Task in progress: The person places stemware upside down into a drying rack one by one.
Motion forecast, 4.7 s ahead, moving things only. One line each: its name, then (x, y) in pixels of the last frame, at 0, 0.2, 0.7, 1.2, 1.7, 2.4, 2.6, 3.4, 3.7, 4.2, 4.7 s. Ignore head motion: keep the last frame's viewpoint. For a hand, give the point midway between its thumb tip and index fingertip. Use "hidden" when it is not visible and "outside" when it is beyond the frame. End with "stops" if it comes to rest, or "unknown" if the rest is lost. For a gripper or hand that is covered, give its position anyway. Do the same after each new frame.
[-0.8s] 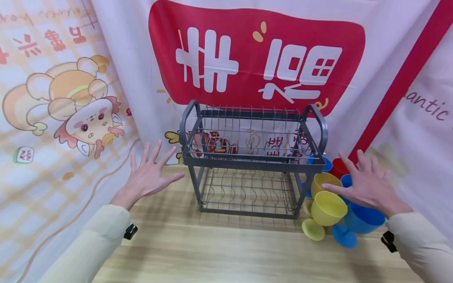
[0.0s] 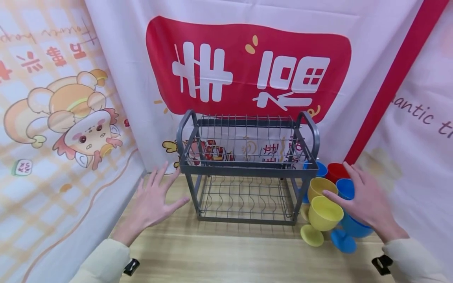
light yellow plastic goblet: (322, 217) (322, 217) (322, 217) (322, 217) (322, 217) (322, 217) (322, 217) (320, 217) (308, 217) (289, 215) (269, 214)
left hand: (181, 182) (184, 187) (203, 199) (232, 206) (251, 208) (273, 215) (275, 217) (262, 214) (253, 213) (241, 210) (242, 206)
right hand: (329, 177) (330, 180) (336, 188) (339, 203) (336, 215) (324, 216) (321, 216) (318, 215) (306, 216) (286, 214) (263, 213)

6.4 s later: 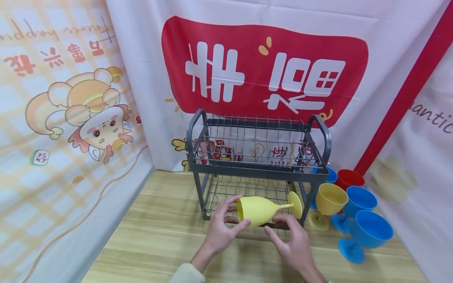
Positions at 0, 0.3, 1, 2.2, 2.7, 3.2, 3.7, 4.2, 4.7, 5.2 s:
light yellow plastic goblet: (265, 210) (268, 214) (262, 224) (266, 220) (286, 219) (313, 223) (342, 206) (375, 174) (370, 147) (326, 125)
left hand: (243, 207) (244, 216) (254, 233) (184, 169) (191, 139) stops
right hand: (265, 222) (264, 221) (259, 224) (261, 221) (281, 218) (308, 224) (336, 206) (365, 177) (357, 151) (317, 129)

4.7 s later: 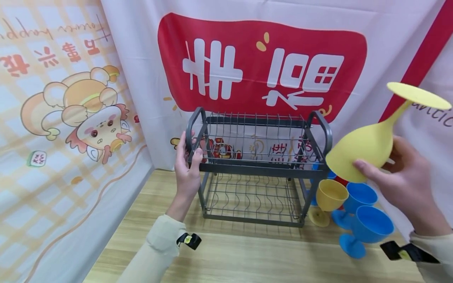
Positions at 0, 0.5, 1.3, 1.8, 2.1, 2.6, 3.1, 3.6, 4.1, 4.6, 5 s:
light yellow plastic goblet: (370, 143) (326, 121) (295, 114) (291, 126) stops
right hand: (358, 147) (317, 125) (289, 120) (285, 128) (286, 129) (288, 124) (310, 121) (347, 148) (367, 182) (380, 206) (379, 217)

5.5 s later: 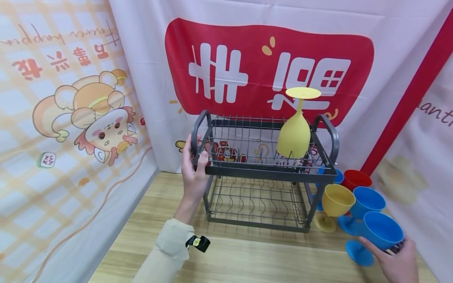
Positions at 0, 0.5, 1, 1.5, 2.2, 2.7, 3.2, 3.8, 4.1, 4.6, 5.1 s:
blue plastic goblet: (377, 235) (376, 234) (366, 223) (338, 211) (307, 212) (287, 212) (280, 212) (273, 215) (270, 216) (265, 215) (267, 210)
left hand: (196, 143) (196, 142) (196, 142) (196, 142) (196, 142) (195, 143) (192, 161) (237, 203) (253, 207) (249, 206) (245, 207)
right hand: (379, 236) (376, 233) (368, 222) (343, 217) (301, 212) (281, 211) (273, 211) (264, 213) (261, 215) (261, 218) (265, 214)

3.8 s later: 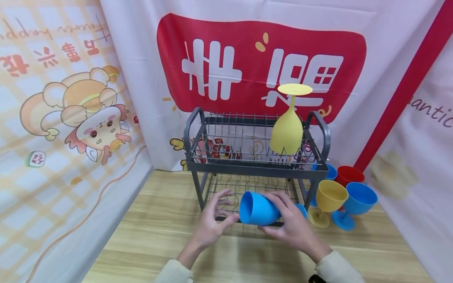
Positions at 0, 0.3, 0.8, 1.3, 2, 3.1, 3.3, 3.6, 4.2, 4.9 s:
blue plastic goblet: (264, 211) (262, 212) (258, 211) (260, 205) (254, 214) (267, 215) (276, 217) (302, 219) (348, 206) (376, 161)
left hand: (231, 200) (247, 203) (243, 203) (239, 204) (250, 219) (178, 158) (182, 144) (187, 138) stops
right hand: (257, 209) (255, 211) (255, 214) (259, 211) (251, 215) (261, 213) (271, 214) (297, 214) (344, 203) (369, 161)

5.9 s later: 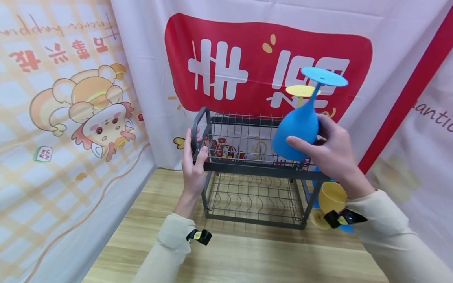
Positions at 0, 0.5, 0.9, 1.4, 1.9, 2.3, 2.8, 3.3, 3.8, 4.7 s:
blue plastic goblet: (301, 126) (266, 115) (259, 116) (255, 126) stops
right hand: (296, 126) (261, 116) (255, 118) (252, 128) (254, 125) (259, 118) (288, 121) (343, 140) (354, 181) (341, 211)

